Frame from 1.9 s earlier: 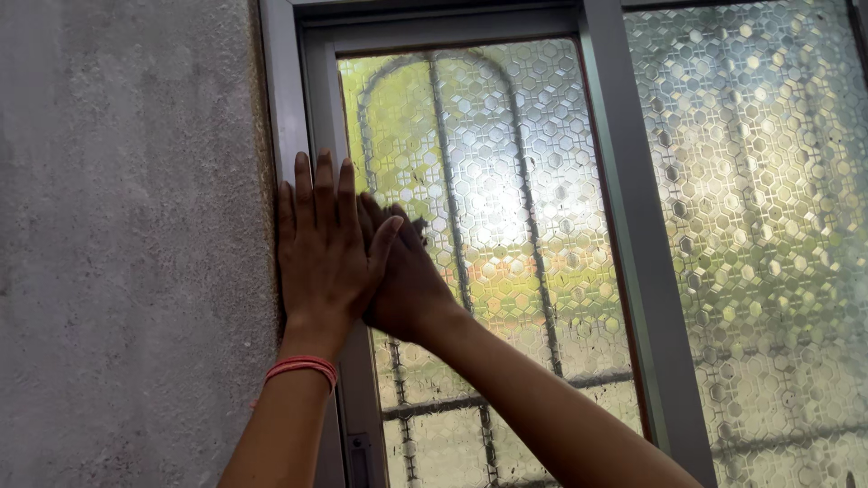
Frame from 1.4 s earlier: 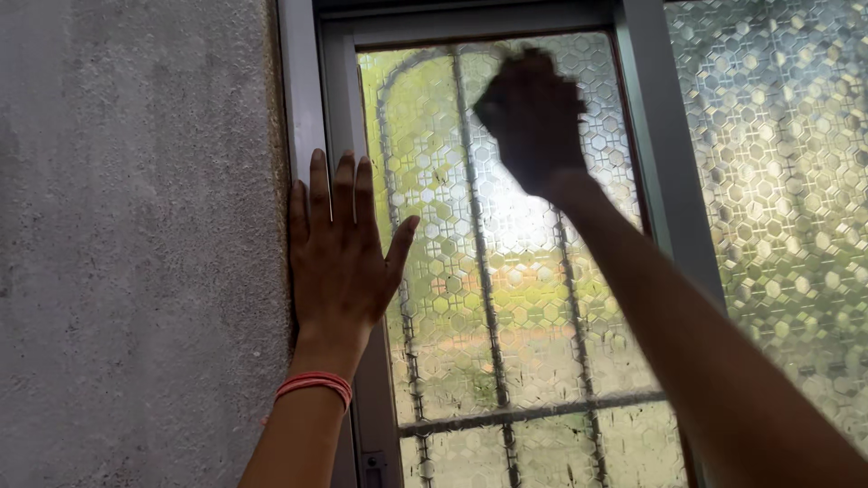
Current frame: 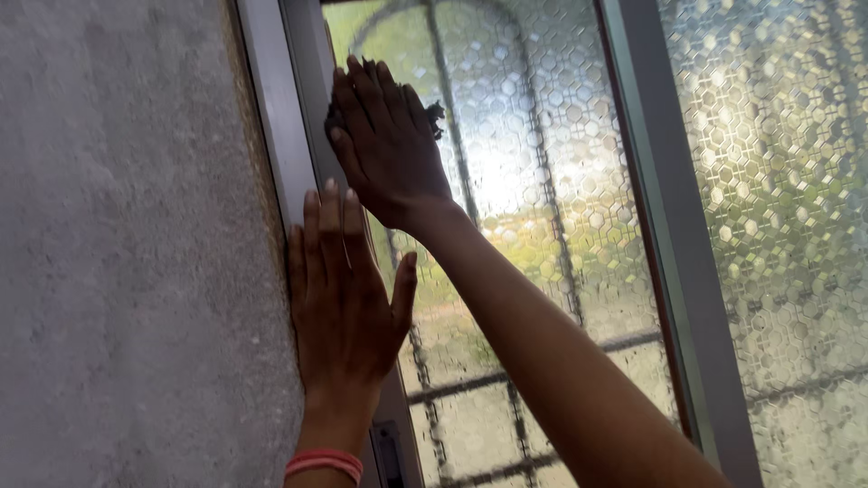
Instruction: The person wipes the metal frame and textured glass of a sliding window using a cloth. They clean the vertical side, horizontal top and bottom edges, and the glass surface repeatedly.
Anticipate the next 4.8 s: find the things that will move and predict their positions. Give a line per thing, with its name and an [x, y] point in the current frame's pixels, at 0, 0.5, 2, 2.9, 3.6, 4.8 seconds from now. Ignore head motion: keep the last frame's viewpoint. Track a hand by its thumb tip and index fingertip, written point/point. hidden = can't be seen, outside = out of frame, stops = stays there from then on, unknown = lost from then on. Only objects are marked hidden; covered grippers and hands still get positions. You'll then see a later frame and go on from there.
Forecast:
dark brown cleaning cloth: [385, 108] [442, 324] [453, 223] [450, 309] [649, 435] [650, 474]
left hand: [411, 253]/[347, 190] [435, 338]/[373, 280] [439, 405]/[380, 346] [427, 406]/[385, 352] [434, 460]/[395, 409] outside
right hand: [340, 132]/[342, 71] [396, 394]/[377, 324] [416, 265]/[420, 225] [414, 357]/[409, 316] [621, 463]/[644, 407] outside/[647, 435]

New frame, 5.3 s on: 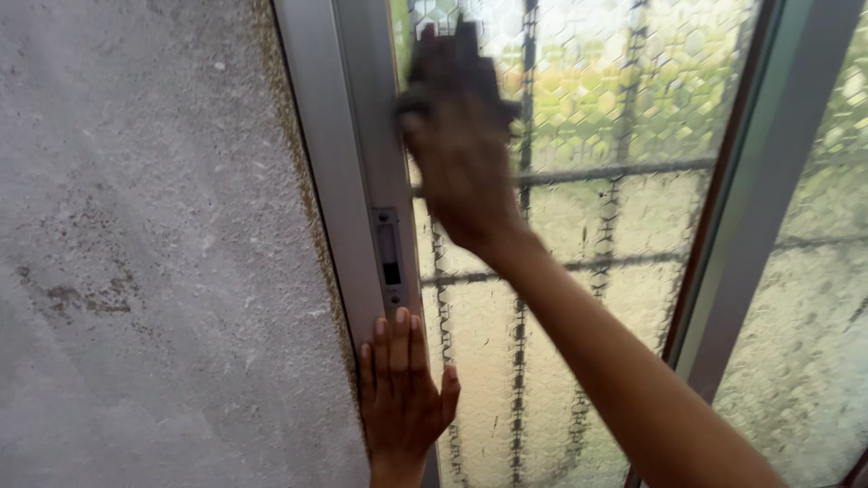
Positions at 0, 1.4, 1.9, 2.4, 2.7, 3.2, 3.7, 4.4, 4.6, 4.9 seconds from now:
dark brown cleaning cloth: [456, 81] [622, 367] [468, 389] [567, 321] [611, 421] [617, 427] [416, 328] [395, 467] [398, 464] [392, 446]
left hand: [445, 365]/[414, 321] [444, 398]/[414, 368] [448, 409]/[416, 371] [438, 401]/[417, 366] [437, 400]/[415, 365] [434, 396]/[411, 366] [433, 424]/[391, 393] outside outside outside
right hand: [415, 134]/[419, 99] [592, 383]/[639, 346] [446, 418]/[436, 379] [541, 337]/[568, 301] [585, 430]/[625, 400] [610, 449]/[622, 429] [414, 344]/[424, 302] [392, 474]/[406, 445] [385, 458]/[398, 437] [389, 444]/[391, 420]

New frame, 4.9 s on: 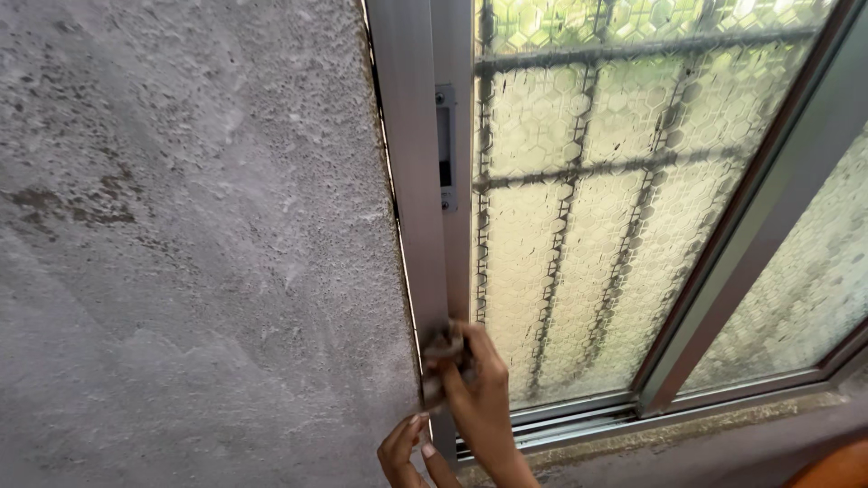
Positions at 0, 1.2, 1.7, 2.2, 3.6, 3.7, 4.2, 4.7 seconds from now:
dark brown cleaning cloth: [443, 359] [496, 372] [663, 258] [632, 275] [565, 377] [520, 380] [605, 366] [488, 317]
left hand: [425, 441]/[412, 422] [459, 420]/[462, 400] [493, 397]/[491, 371] [476, 411]/[474, 393] [484, 420]/[499, 424] [485, 424]/[495, 429] [479, 423]/[488, 426] [450, 423]/[445, 424]
right hand: [440, 357]/[439, 334] [464, 402]/[468, 370] [631, 266]/[669, 235] [587, 293]/[628, 262] [560, 371]/[599, 361] [528, 368]/[569, 347] [580, 364]/[629, 353] [465, 345]/[472, 304]

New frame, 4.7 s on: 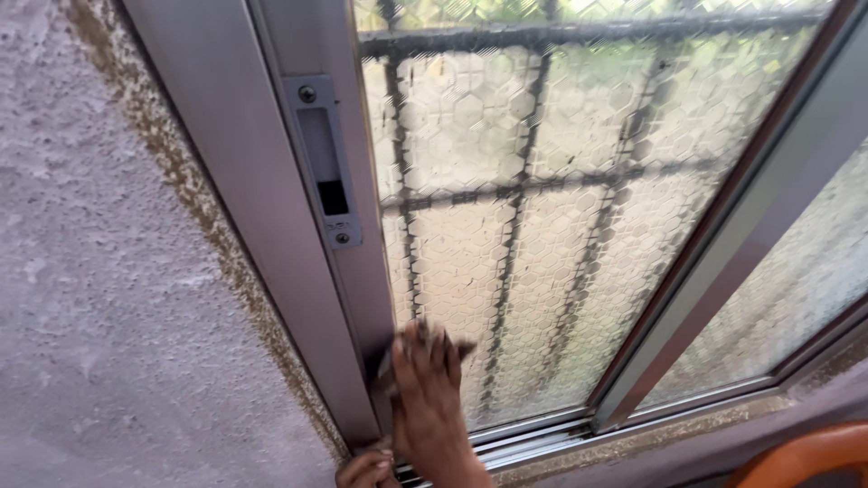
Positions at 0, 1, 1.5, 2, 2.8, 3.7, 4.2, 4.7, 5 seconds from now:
dark brown cleaning cloth: [423, 355] [541, 369] [535, 399] [542, 239] [564, 136] outside outside outside hidden
left hand: [386, 460]/[382, 460] [415, 474]/[416, 477] [492, 422]/[506, 406] [401, 381]/[396, 343] [430, 381]/[379, 344] unknown
right hand: [395, 388]/[403, 342] [515, 383]/[540, 345] [518, 376]/[549, 361] [493, 267]/[507, 209] [501, 179]/[531, 78] outside outside [395, 138]/outside unknown

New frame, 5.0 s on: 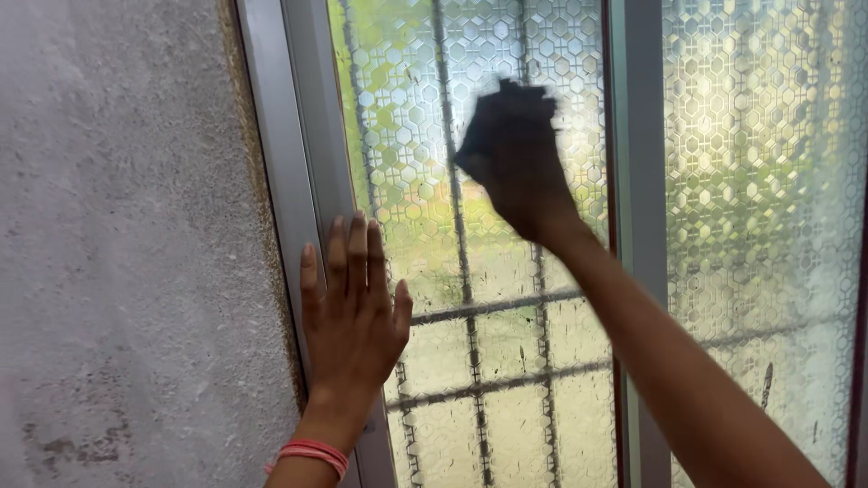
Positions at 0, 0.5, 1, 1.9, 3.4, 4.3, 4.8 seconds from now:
dark brown cleaning cloth: [507, 125] [566, 122] [369, 12] outside outside outside [378, 15]
left hand: [402, 284]/[371, 225] [362, 113]/[315, 28] [384, 109]/[310, 20] [304, 29]/outside [306, 13]/outside [316, 9]/outside [309, 61]/outside
right hand: [461, 159]/[479, 155] [539, 146]/[585, 83] [316, 61]/outside outside outside outside [339, 71]/outside

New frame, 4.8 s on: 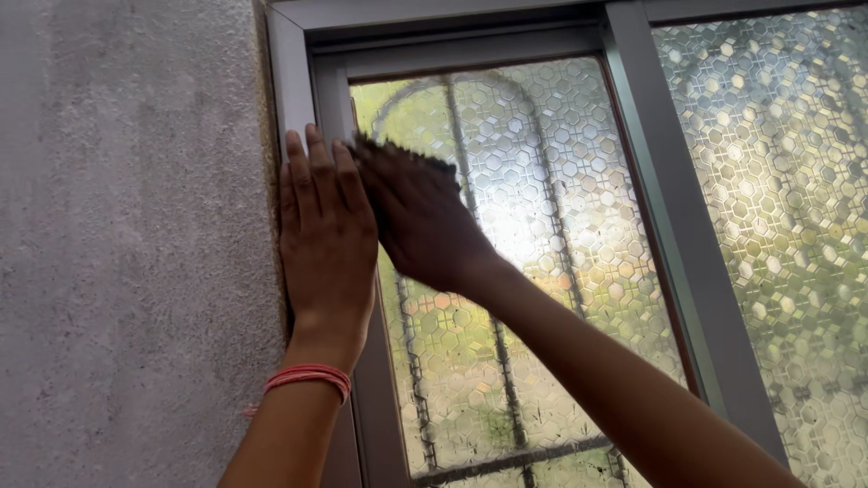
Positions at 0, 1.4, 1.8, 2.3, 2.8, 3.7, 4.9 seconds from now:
dark brown cleaning cloth: [407, 165] [390, 183] [426, 322] [564, 161] [423, 167] [580, 128] [413, 307]
left hand: [344, 209]/[331, 141] [351, 227]/[322, 172] [355, 256]/[335, 199] [346, 271]/[342, 198] [354, 284]/[350, 197] [364, 265]/[351, 205] [452, 415]/[371, 339]
right hand: [371, 215]/[355, 158] [349, 247]/[340, 180] [373, 380]/[366, 340] [530, 170]/[518, 155] [392, 211]/[379, 172] [547, 153]/[575, 106] [366, 362]/[367, 295]

